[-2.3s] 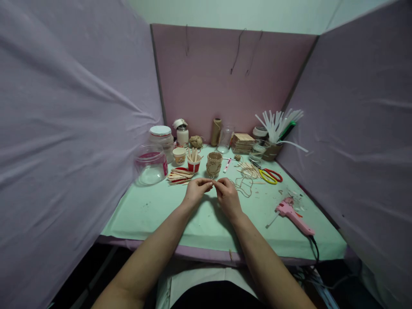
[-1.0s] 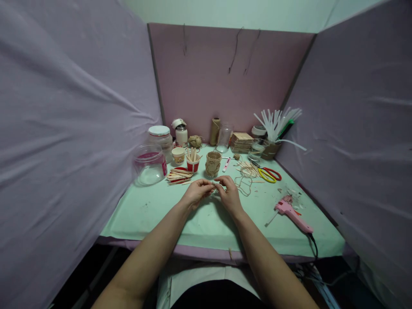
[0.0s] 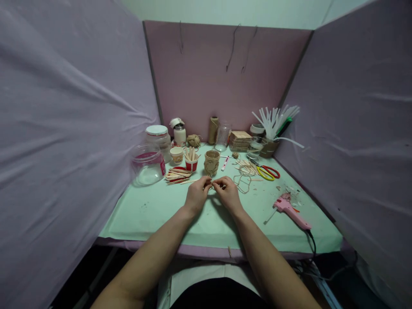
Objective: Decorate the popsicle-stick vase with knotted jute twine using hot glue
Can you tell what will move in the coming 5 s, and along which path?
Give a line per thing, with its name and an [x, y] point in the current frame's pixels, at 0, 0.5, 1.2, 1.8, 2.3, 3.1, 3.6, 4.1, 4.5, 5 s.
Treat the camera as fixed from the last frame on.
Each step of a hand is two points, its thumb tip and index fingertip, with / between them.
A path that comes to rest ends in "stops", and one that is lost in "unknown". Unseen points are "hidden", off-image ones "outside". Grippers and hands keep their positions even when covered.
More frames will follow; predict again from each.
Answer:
right hand: [214, 182]/[213, 185] [213, 183]/[214, 185] [221, 177]/[221, 182] [218, 180]/[218, 183] [216, 180]/[216, 184] [213, 181]/[213, 185] [218, 178]/[217, 183] [215, 179]/[215, 184] [216, 179]/[216, 183] [216, 180]/[213, 177]

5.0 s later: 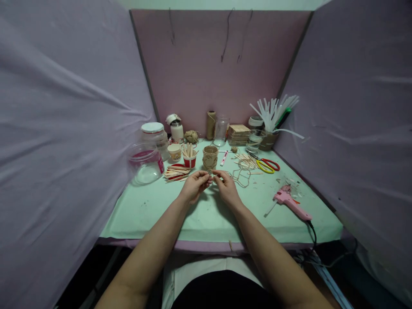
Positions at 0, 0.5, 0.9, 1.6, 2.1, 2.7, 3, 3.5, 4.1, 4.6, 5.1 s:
left hand: [211, 174]/[208, 175] [209, 176]/[207, 174] [209, 176]/[207, 174] [211, 177]/[212, 177] [212, 182]/[215, 179] [212, 180]/[213, 177] [212, 180]/[212, 179] [211, 179]/[210, 174] stops
right hand: [215, 176]/[211, 173] [210, 179]/[209, 182] [212, 180]/[211, 183] [214, 177]/[214, 176] [213, 180]/[212, 180] [214, 177]/[213, 179] [214, 177]/[213, 180] [214, 178]/[214, 181] [215, 178]/[214, 181] [214, 181]/[214, 183] [215, 179]/[214, 180]

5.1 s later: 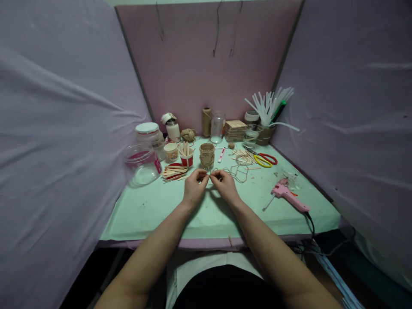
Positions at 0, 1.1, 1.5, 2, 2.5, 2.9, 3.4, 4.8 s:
left hand: [209, 176]/[207, 174] [210, 177]/[206, 173] [209, 174]/[204, 171] [209, 176]/[206, 173] [207, 177]/[203, 175] [209, 175]/[201, 173] [208, 174]/[200, 174] [208, 179]/[208, 183]

